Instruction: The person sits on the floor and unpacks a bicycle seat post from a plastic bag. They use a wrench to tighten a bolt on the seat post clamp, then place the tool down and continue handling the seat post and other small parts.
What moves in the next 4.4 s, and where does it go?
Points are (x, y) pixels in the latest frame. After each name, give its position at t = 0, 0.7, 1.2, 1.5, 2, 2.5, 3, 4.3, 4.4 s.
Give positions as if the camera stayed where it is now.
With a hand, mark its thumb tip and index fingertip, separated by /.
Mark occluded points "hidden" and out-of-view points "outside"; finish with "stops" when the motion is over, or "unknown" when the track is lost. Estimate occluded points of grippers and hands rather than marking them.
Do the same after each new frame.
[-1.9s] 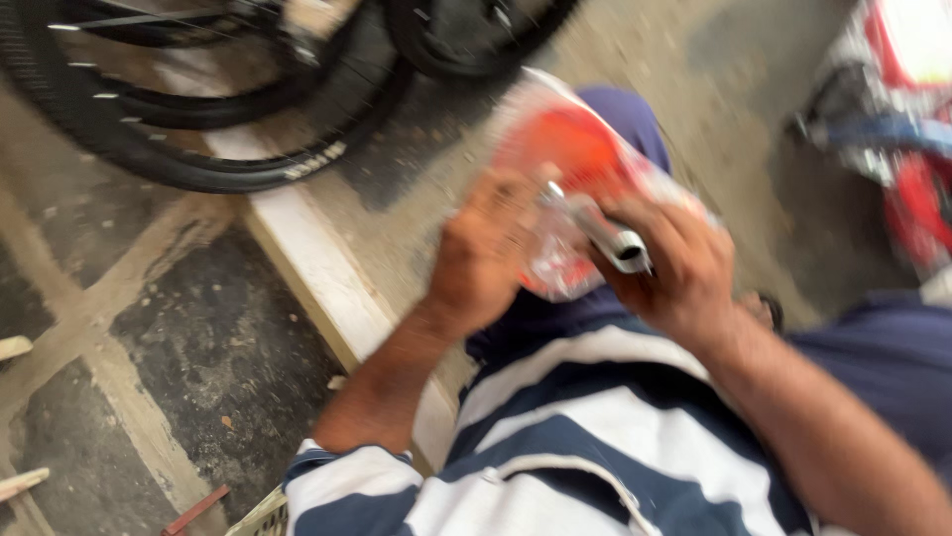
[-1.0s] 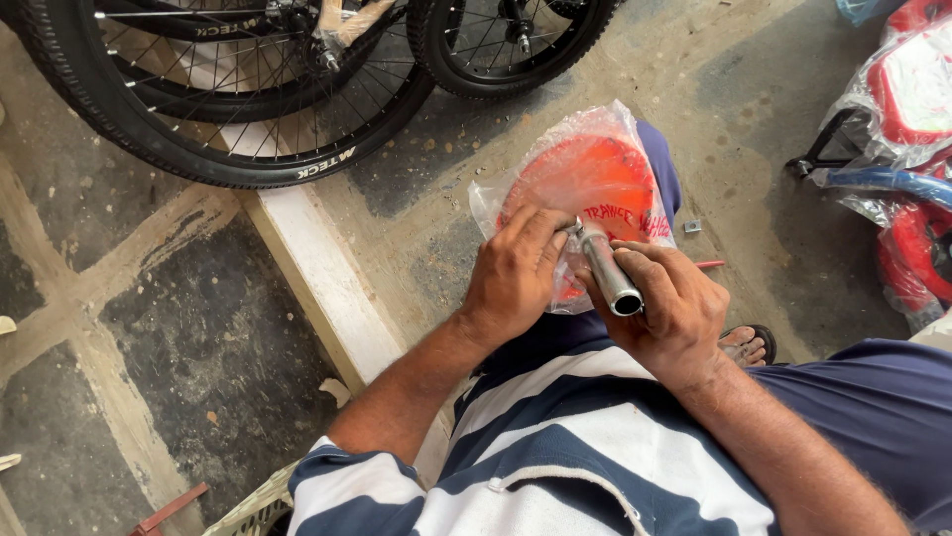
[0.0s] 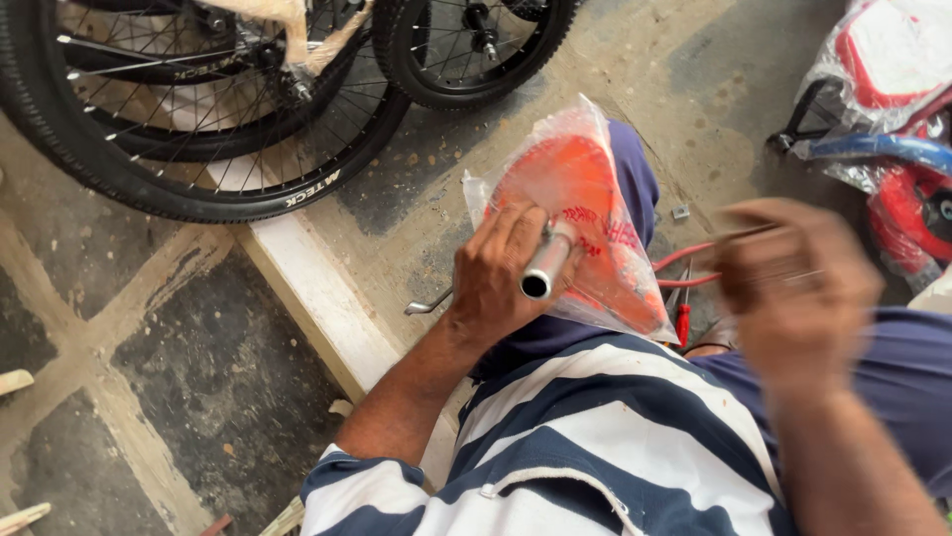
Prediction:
red bicycle seat with metal post in plastic bag: (568, 223) (583, 203) (582, 200) (584, 189) (582, 188) (590, 185) (586, 194) (587, 180) (585, 189)
long offset ring wrench: (443, 298) (463, 275) (464, 274) (458, 269) (461, 277) (456, 275) (456, 268) (463, 270) (464, 266)
small open-ended wrench: (781, 280) (644, 274) (626, 261) (637, 229) (607, 259) (647, 217) (604, 265) (647, 205) (656, 241)
left hand: (574, 252)/(542, 214) (559, 242)/(567, 200) (560, 242)/(566, 201) (558, 233)/(566, 192) (559, 224)/(560, 186) (561, 227)/(574, 193) (552, 226)/(573, 189) (572, 224)/(568, 196) (566, 224)/(573, 196)
right hand: (757, 238)/(746, 219) (631, 286)/(646, 270) (625, 278)/(629, 260) (646, 228)/(647, 215) (601, 302)/(598, 287) (652, 227)/(654, 216) (596, 312)/(598, 302) (656, 224)/(660, 209) (656, 241)/(663, 226)

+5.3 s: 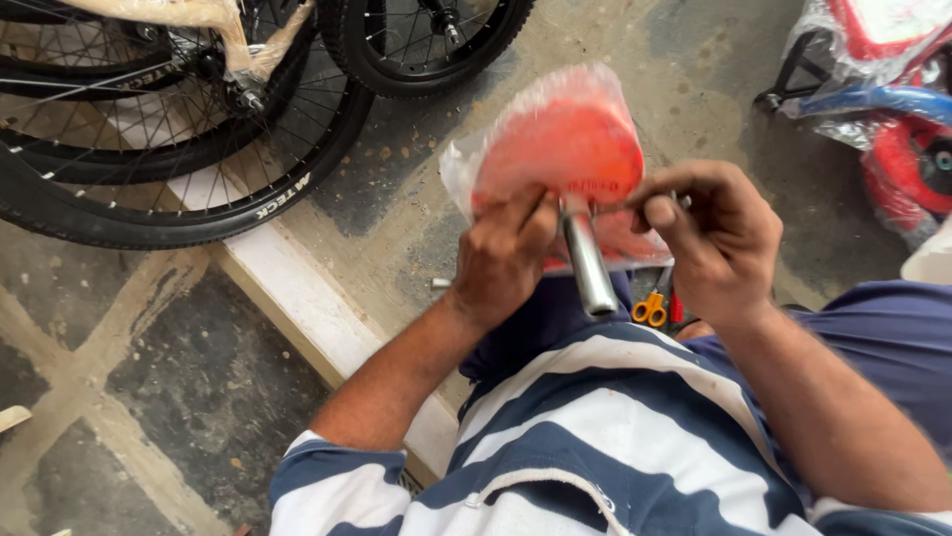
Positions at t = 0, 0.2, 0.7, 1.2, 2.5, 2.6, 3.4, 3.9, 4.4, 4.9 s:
red bicycle seat with metal post in plastic bag: (568, 179) (565, 184) (571, 180) (570, 186) (569, 177) (566, 176) (568, 180) (560, 179) (557, 166) (540, 171)
small open-ended wrench: (637, 204) (635, 246) (604, 246) (607, 257) (602, 250) (601, 244) (601, 248) (628, 249) (690, 247) (740, 246)
left hand: (548, 225)/(550, 202) (551, 226)/(548, 200) (553, 225)/(552, 197) (554, 228)/(551, 197) (560, 226)/(550, 193) (556, 226)/(550, 194) (557, 231)/(547, 199) (558, 230)/(544, 196) (575, 256)/(580, 228) (582, 256)/(576, 218)
right hand: (638, 228)/(644, 222) (643, 265)/(655, 250) (620, 290)/(606, 296) (602, 308)/(618, 298) (597, 301)/(599, 297) (620, 281)/(619, 294) (592, 310)/(601, 295) (639, 285)/(645, 261) (698, 231)/(676, 236) (752, 178)/(736, 180)

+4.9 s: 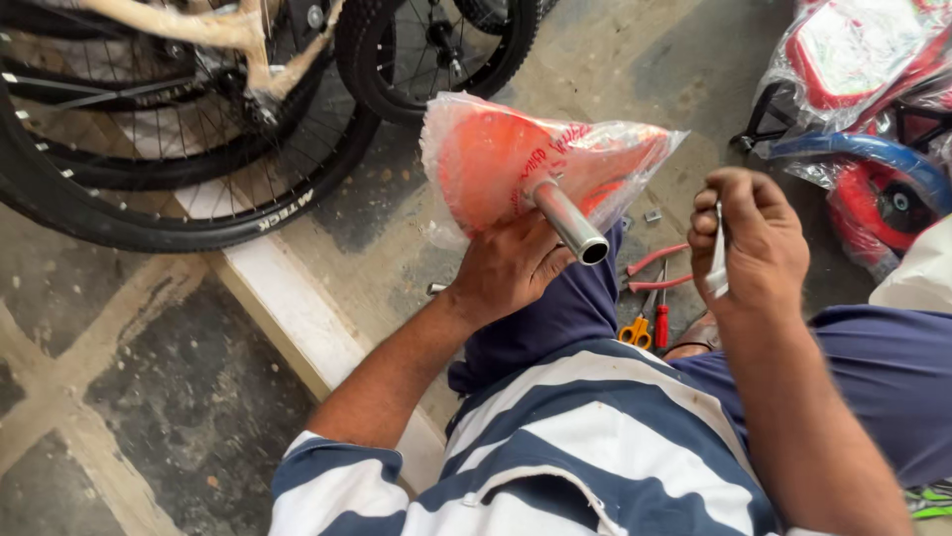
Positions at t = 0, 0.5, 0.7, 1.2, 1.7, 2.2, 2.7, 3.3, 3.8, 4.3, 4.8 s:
red bicycle seat with metal post in plastic bag: (538, 173) (558, 180) (569, 239) (572, 243) (568, 237) (564, 238) (559, 244) (565, 255) (573, 250) (578, 242) (575, 228)
long offset ring wrench: (442, 289) (502, 274) (492, 262) (474, 287) (490, 269) (444, 216) (440, 236) (462, 183) (512, 142) (520, 245) (485, 273)
left hand: (575, 253)/(571, 216) (586, 277)/(583, 246) (536, 262)/(540, 243) (553, 271)/(565, 248) (550, 256)/(573, 223) (489, 187)/(478, 169) (494, 246)/(473, 211) (490, 160)/(478, 173) (544, 128)/(529, 141) (546, 255)/(553, 209) (553, 258)/(574, 191)
right hand: (729, 189)/(714, 191) (597, 268)/(610, 207) (605, 248)/(625, 221) (596, 276)/(627, 241) (581, 316)/(614, 267) (577, 317)/(611, 270) (581, 314)/(617, 271) (571, 308)/(575, 279) (572, 309)/(579, 279) (560, 309)/(577, 267) (571, 268)/(567, 239)

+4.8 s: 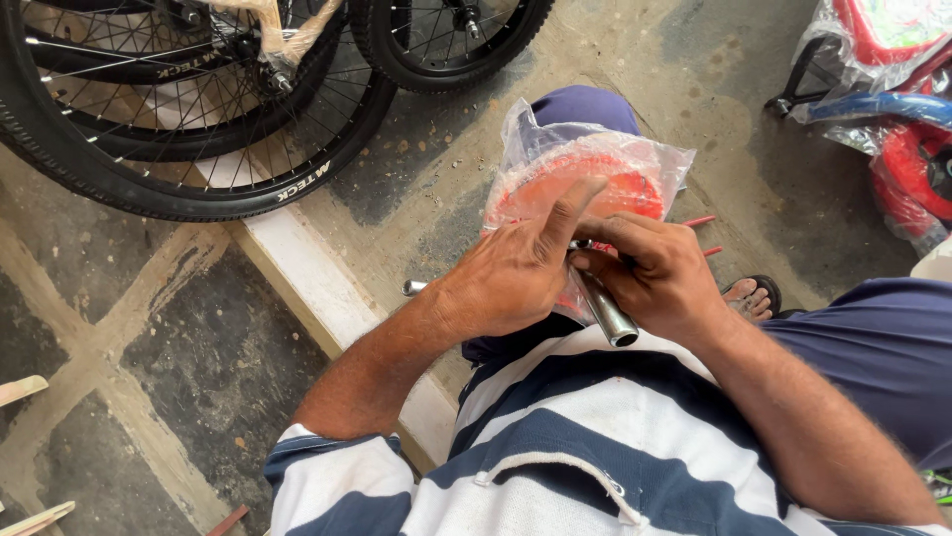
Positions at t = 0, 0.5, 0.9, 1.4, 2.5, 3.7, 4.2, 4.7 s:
red bicycle seat with metal post in plastic bag: (588, 220) (583, 224) (582, 227) (578, 238) (605, 234) (599, 364) (610, 373) (617, 366)
long offset ring wrench: (494, 268) (464, 256) (466, 260) (460, 296) (480, 259) (474, 303) (480, 306) (508, 313)
small open-ended wrench: hidden hidden hidden hidden (793, 268) (599, 268) (575, 268) (614, 273)
left hand: (565, 251)/(587, 181) (552, 257)/(559, 230) (565, 272)/(560, 238) (561, 272)/(556, 262) (606, 269)/(591, 228) (545, 296)/(543, 284) (574, 307)/(577, 286) (517, 356)/(499, 337)
right hand: (583, 261)/(580, 232) (602, 273)/(573, 243) (595, 287)/(572, 246) (594, 300)/(574, 257) (839, 240)/(848, 217) (598, 366)/(594, 321) (611, 328)/(597, 315) (635, 325)/(618, 307)

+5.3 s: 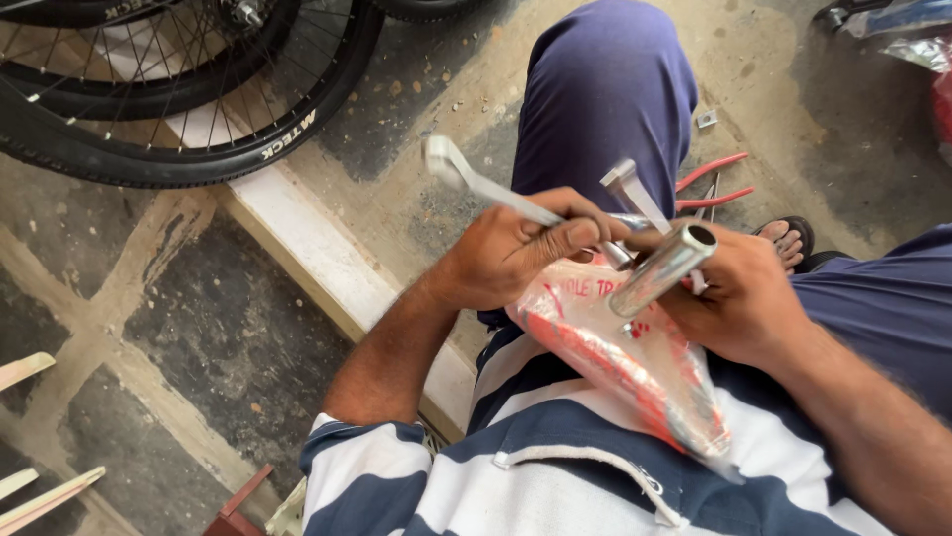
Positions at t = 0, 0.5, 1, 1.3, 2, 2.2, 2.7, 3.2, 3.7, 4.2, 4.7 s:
red bicycle seat with metal post in plastic bag: (622, 331) (622, 335) (624, 335) (616, 346) (624, 353) (630, 354) (625, 338) (660, 338) (649, 327) (662, 304) (655, 332)
long offset ring wrench: (524, 205) (586, 200) (594, 194) (605, 224) (595, 244) (565, 236) (550, 232) (580, 224) (580, 238) (579, 254) (574, 274)
small open-ended wrench: (652, 216) (665, 215) (702, 222) (741, 241) (698, 210) (669, 219) (639, 216) (736, 278) (729, 270) (722, 263) (715, 256)
left hand: (587, 236)/(612, 237) (613, 251)/(607, 249) (618, 249)/(615, 245) (615, 284)/(613, 269) (609, 332)/(598, 299) (619, 322)/(602, 293) (613, 308)/(629, 275) (632, 307)/(619, 279) (652, 319)/(607, 289) (650, 317)/(617, 292) (648, 329)/(631, 303)
right hand: (656, 289)/(638, 252) (634, 313)/(647, 250) (658, 335)/(680, 271) (674, 349)/(701, 292) (666, 332)/(680, 261) (652, 327)/(667, 258) (661, 253)/(653, 211) (793, 311)/(757, 256) (746, 376)/(717, 332) (670, 388)/(671, 360) (724, 338)/(721, 313)

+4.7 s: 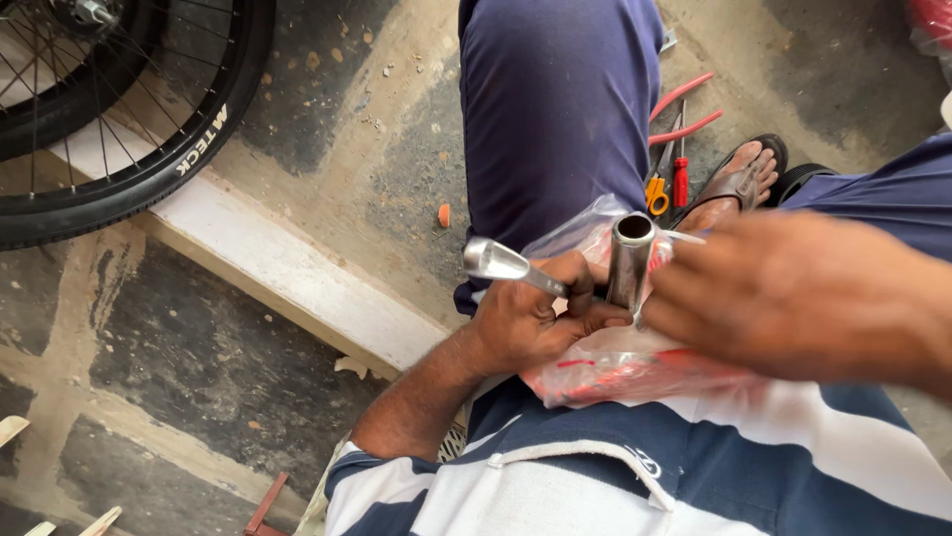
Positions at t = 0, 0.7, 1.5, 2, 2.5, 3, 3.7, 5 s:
red bicycle seat with metal post in plastic bag: (625, 325) (650, 302) (648, 289) (637, 295) (635, 309) (637, 312) (635, 309) (618, 309)
long offset ring wrench: (535, 277) (534, 245) (565, 270) (546, 360) (482, 323) (586, 193) (602, 149) (570, 153)
small open-ended wrench: (672, 238) (712, 296) (663, 306) (670, 302) (675, 299) (684, 294) (678, 290) (660, 293)
left hand: (617, 322)/(597, 298) (629, 312)/(634, 267) (640, 316)/(638, 273) (636, 321)/(623, 295) (576, 289)/(568, 265) (622, 236)/(602, 221) (611, 214)/(589, 203) (587, 199)/(566, 199)
right hand: (693, 321)/(686, 296) (760, 327)/(727, 294) (717, 343)/(691, 321) (730, 311)/(682, 283) (742, 306)/(691, 274) (753, 309)/(710, 272) (741, 301)/(702, 264) (707, 302)/(681, 265)

